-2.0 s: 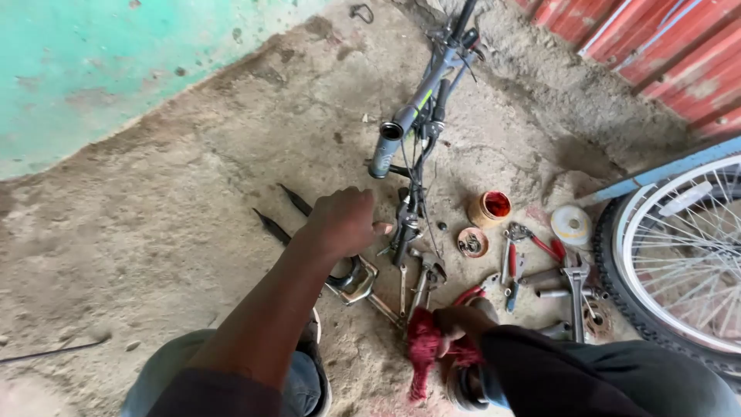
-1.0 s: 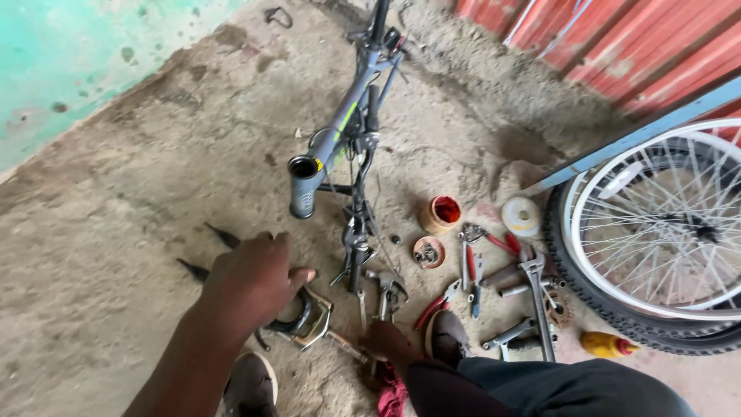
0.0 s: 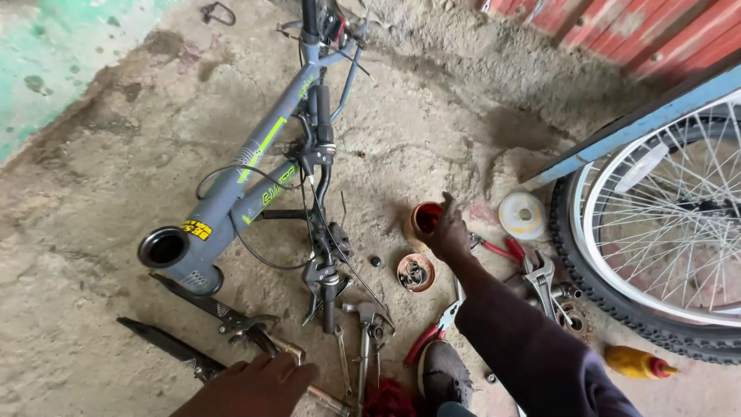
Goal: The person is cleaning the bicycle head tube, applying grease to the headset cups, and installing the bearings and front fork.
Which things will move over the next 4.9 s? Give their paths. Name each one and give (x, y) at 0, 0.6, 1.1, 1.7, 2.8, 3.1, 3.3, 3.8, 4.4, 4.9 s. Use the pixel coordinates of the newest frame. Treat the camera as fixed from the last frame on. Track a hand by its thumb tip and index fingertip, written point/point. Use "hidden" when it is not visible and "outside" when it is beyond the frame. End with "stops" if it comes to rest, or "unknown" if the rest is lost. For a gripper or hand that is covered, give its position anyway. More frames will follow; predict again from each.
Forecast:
metal headset bearing rings: (413, 273) (413, 273) (415, 274) (414, 276) (335, 306) (334, 322) (340, 326) (341, 333) (333, 340) (336, 341)
left hand: outside/(310, 376) outside/(348, 403) (361, 403)/(355, 394) (362, 348)/(360, 358) (330, 273)/(350, 294) (344, 291)/(344, 315) (350, 297)/(349, 319) (353, 306)/(353, 323) (344, 311)/(344, 326) (347, 311)/(345, 330)
right hand: (413, 231)/(445, 195) (422, 272)/(420, 264) (418, 281)/(412, 271) (420, 276)/(410, 269) (331, 306)/(333, 291) (419, 248)/(434, 216) (433, 252)/(431, 212) (425, 252)/(428, 214) (421, 254)/(432, 216) (426, 250)/(428, 211)

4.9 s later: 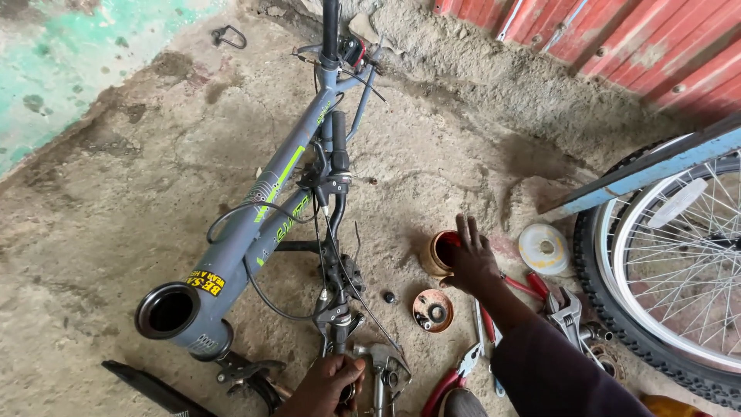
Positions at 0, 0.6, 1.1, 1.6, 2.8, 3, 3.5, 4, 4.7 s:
left hand: (361, 358)/(360, 380) (365, 362)/(362, 384) (362, 368)/(357, 385) outside outside outside outside outside/(14, 409) outside/(136, 366)
right hand: (444, 286)/(445, 242) (451, 284)/(449, 245) (441, 279)/(449, 237) (515, 341)/(484, 299) outside outside outside/(89, 373) outside/(131, 366) (150, 415)/(142, 360)

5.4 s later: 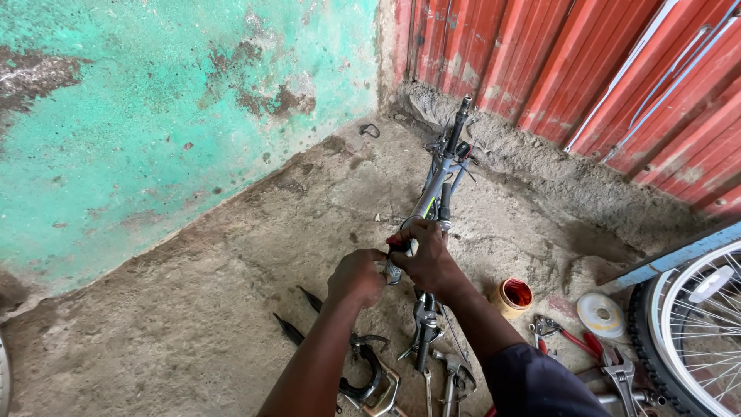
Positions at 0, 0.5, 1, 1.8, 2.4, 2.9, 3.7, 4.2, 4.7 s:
right hand: (388, 257)/(392, 243) (414, 253)/(411, 239) (407, 262)/(406, 247) (395, 260)/(392, 248) (419, 245)/(400, 226) (419, 253)/(401, 233) (417, 251)/(405, 239) (415, 253)/(400, 246) (408, 245)/(396, 241)

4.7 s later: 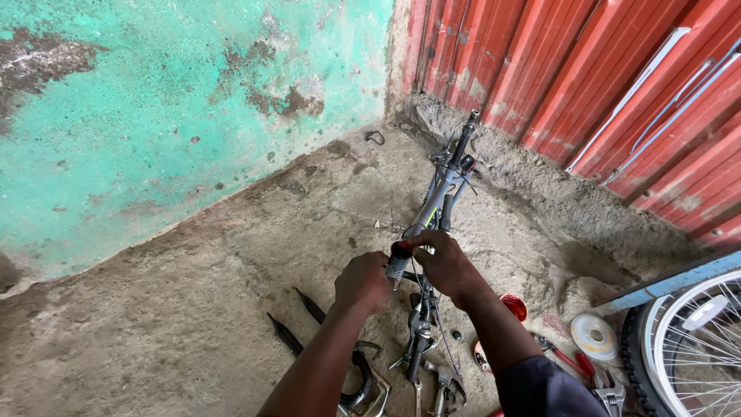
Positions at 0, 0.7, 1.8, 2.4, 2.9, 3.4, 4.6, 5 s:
right hand: (410, 251)/(399, 247) (403, 243)/(387, 240) (446, 219)/(400, 232) (397, 226)/(393, 224) (447, 207)/(405, 226) (449, 212)/(400, 238) (432, 230)/(409, 209) (418, 244)/(401, 214)

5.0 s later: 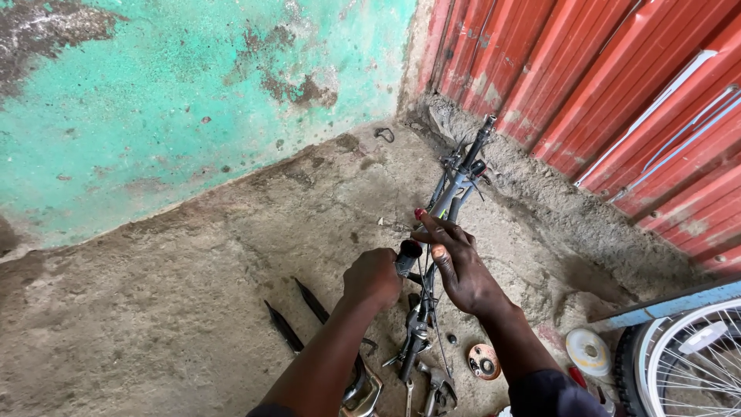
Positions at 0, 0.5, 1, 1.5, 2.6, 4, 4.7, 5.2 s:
left hand: (395, 278)/(393, 260) (395, 280)/(393, 262) (396, 283)/(393, 264) (396, 279)/(392, 260) (398, 277)/(395, 255) (399, 248)/(387, 244) (409, 212)/(417, 201) (414, 211)/(426, 203)
right hand: (436, 243)/(419, 212) (424, 261)/(413, 224) (439, 253)/(411, 236) (443, 239)/(443, 201) (417, 232)/(423, 224) (481, 219)/(459, 222) (443, 221)/(440, 211) (440, 224)/(453, 209)

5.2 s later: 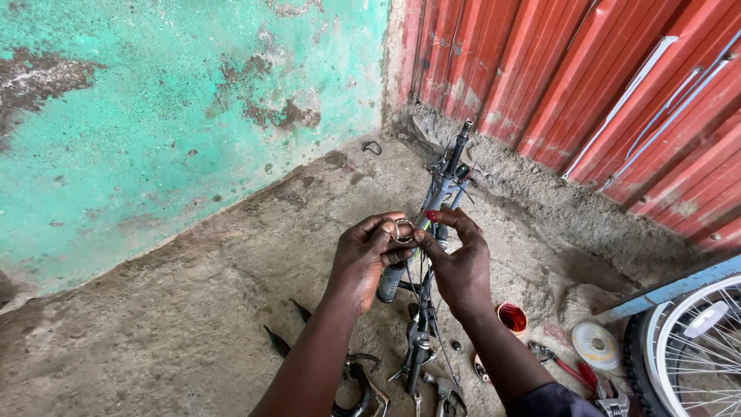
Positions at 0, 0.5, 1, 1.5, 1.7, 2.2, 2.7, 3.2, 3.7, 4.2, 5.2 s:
metal headset bearing rings: (401, 232) (396, 238) (385, 238) (391, 241) (383, 239) (374, 251) (365, 255) (370, 263) (370, 243) (395, 256) (402, 255)
left hand: (391, 223)/(403, 214) (388, 225)/(396, 216) (381, 221)/(388, 225) (394, 229)/(398, 227) (384, 232)/(391, 230) (369, 242)/(375, 240) (364, 241)/(367, 241) (373, 248)/(374, 243) (367, 237)/(369, 234) (391, 259)/(396, 255) (394, 262)/(402, 260)
right hand: (417, 233)/(429, 217) (420, 226)/(440, 209) (418, 230)/(437, 210) (422, 229)/(441, 209) (427, 225)/(444, 210) (429, 221)/(440, 212) (444, 211)/(453, 201) (467, 205)/(475, 197) (468, 198)/(477, 194) (470, 207)/(476, 202) (470, 207)/(475, 203)

